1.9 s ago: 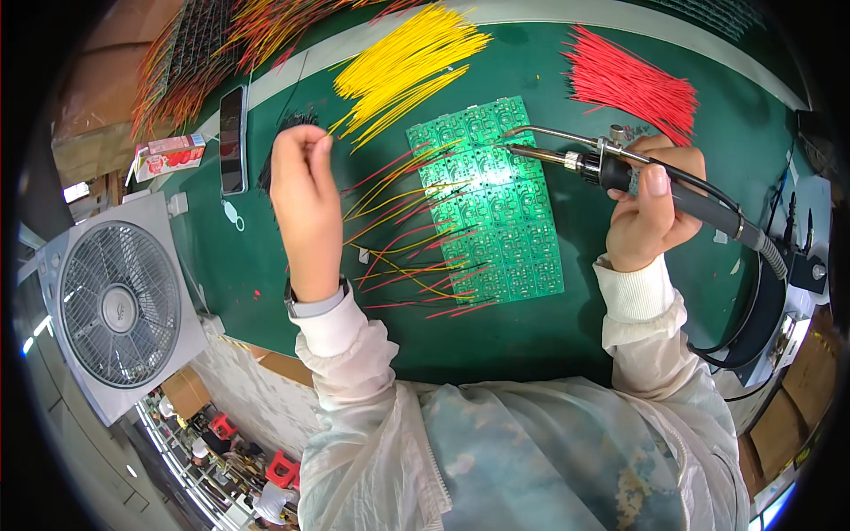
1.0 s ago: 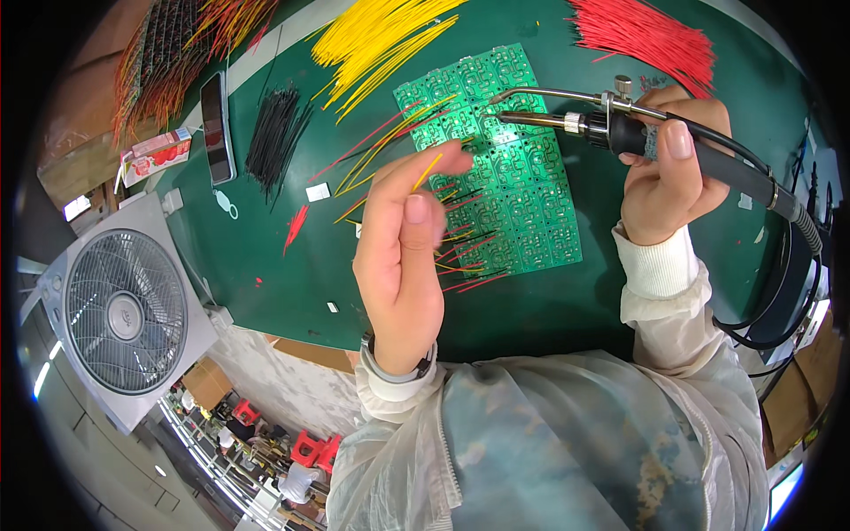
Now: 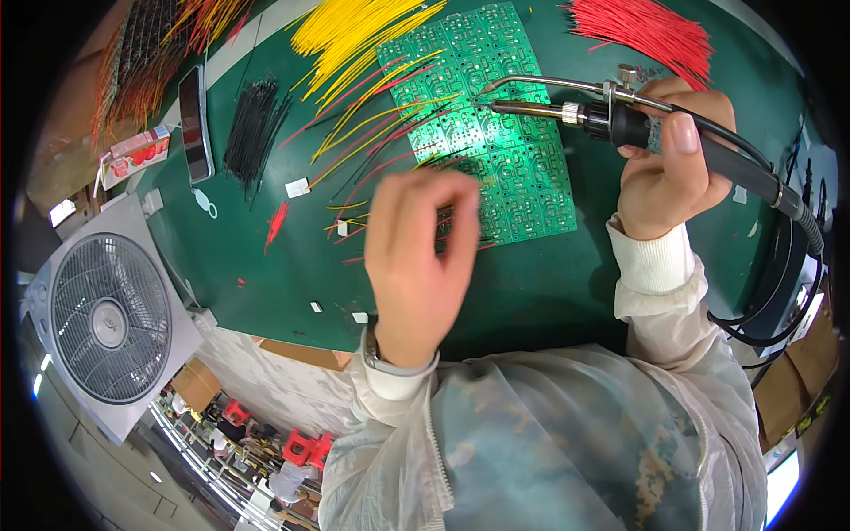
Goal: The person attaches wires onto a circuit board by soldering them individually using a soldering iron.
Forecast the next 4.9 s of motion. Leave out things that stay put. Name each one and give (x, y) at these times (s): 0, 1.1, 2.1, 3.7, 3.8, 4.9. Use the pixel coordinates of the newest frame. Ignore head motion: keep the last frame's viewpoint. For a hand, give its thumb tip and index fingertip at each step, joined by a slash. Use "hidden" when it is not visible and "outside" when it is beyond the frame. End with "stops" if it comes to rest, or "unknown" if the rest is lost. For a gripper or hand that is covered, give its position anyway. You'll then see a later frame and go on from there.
soldering iron with solder feed tube: (653, 131) (645, 187) (641, 198) (675, 159) (681, 154) (779, 97)
left hand: (465, 203)/(467, 190) (465, 152)/(456, 144) (466, 154)/(456, 142) (460, 158)/(459, 145) (460, 157)/(459, 144) (665, 49)/(665, 41)
right hand: (666, 103)/(658, 98) (669, 194)/(664, 158) (646, 216)/(651, 165) (701, 158)/(704, 126) (712, 149)/(710, 120) (791, 99)/(778, 97)

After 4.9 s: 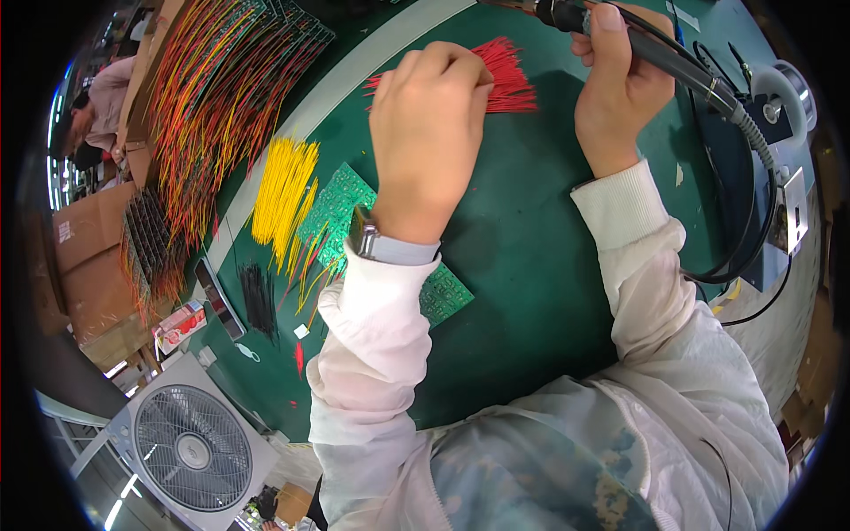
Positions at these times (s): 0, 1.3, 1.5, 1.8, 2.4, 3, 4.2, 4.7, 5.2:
soldering iron with solder feed tube: (598, 24) (593, 10) (592, 9) (593, 11) (558, 59) (447, 174) (459, 229) (442, 237) (440, 238)
red wire: hidden hidden hidden hidden (296, 252) (323, 242) (335, 241) stops
left hand: (483, 87)/(476, 80) outside outside outside (292, 251)/(287, 249) (343, 222)/(335, 218) (352, 227)/(343, 223) stops
right hand: (605, 13)/(600, 23) outside outside outside (561, 41)/(562, 34) (437, 171)/(463, 137) (444, 255)/(481, 195) (425, 255)/(457, 193) (424, 257)/(453, 197)

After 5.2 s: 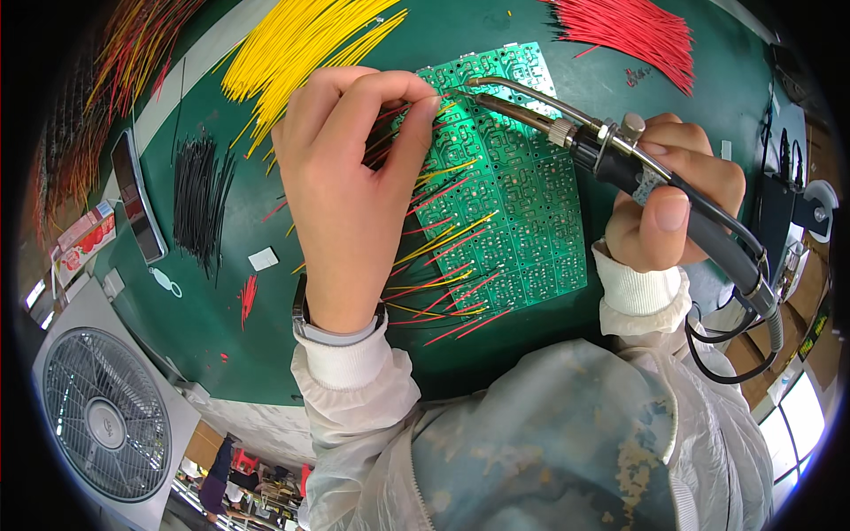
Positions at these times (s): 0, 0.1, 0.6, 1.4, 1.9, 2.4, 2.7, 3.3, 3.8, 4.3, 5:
soldering iron with solder feed tube: (641, 181) (640, 182) (636, 188) (627, 201) (627, 204) (666, 165) (700, 91) (761, 84) (756, 79) (751, 76) (734, 86)
red wire: (390, 110) (391, 111) (396, 111) (398, 112) (398, 113) (400, 113) (387, 112) (347, 135) stops
left hand: (415, 108)/(411, 96) (426, 112)/(418, 101) (414, 106)/(412, 97) (417, 108)/(413, 96) (420, 106)/(413, 96) (414, 105)/(411, 96) (415, 111)/(411, 100) (663, 82)/(676, 69) (649, 67)/(661, 57) unknown
right hand: (627, 197)/(663, 141) (626, 198)/(662, 145) (619, 206)/(652, 151) (614, 228)/(653, 170) (611, 226)/(656, 172) (682, 188)/(697, 131) (735, 104)/(725, 77) (781, 96)/(768, 81) (777, 93)/(762, 78) (771, 87)/(760, 75) (752, 86)/(749, 76)

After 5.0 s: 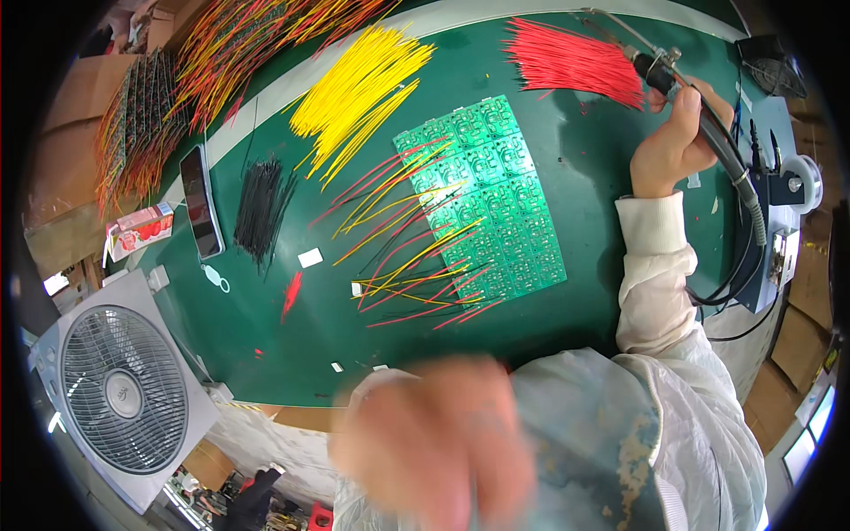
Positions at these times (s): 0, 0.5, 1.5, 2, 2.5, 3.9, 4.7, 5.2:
soldering iron with solder feed tube: (672, 90) (623, 198) (602, 224) (600, 227) (599, 229) (609, 227) (699, 105) (701, 101)
red wire: hidden hidden (467, 172) (468, 173) (469, 172) (469, 171) (422, 190) (393, 203)
left hand: (471, 468)/(478, 467) (458, 185)/(448, 175) (456, 189)/(449, 175) (454, 188)/(451, 176) (457, 188)/(453, 176) (449, 181)/(452, 173) (448, 174)/(444, 166) (566, 144)/(574, 115)
right hand: (684, 83)/(687, 77) (633, 212)/(638, 172) (599, 245)/(623, 196) (595, 246)/(618, 198) (592, 246)/(616, 202) (609, 249)/(631, 198) (722, 109)/(710, 102) (720, 103)/(710, 95)

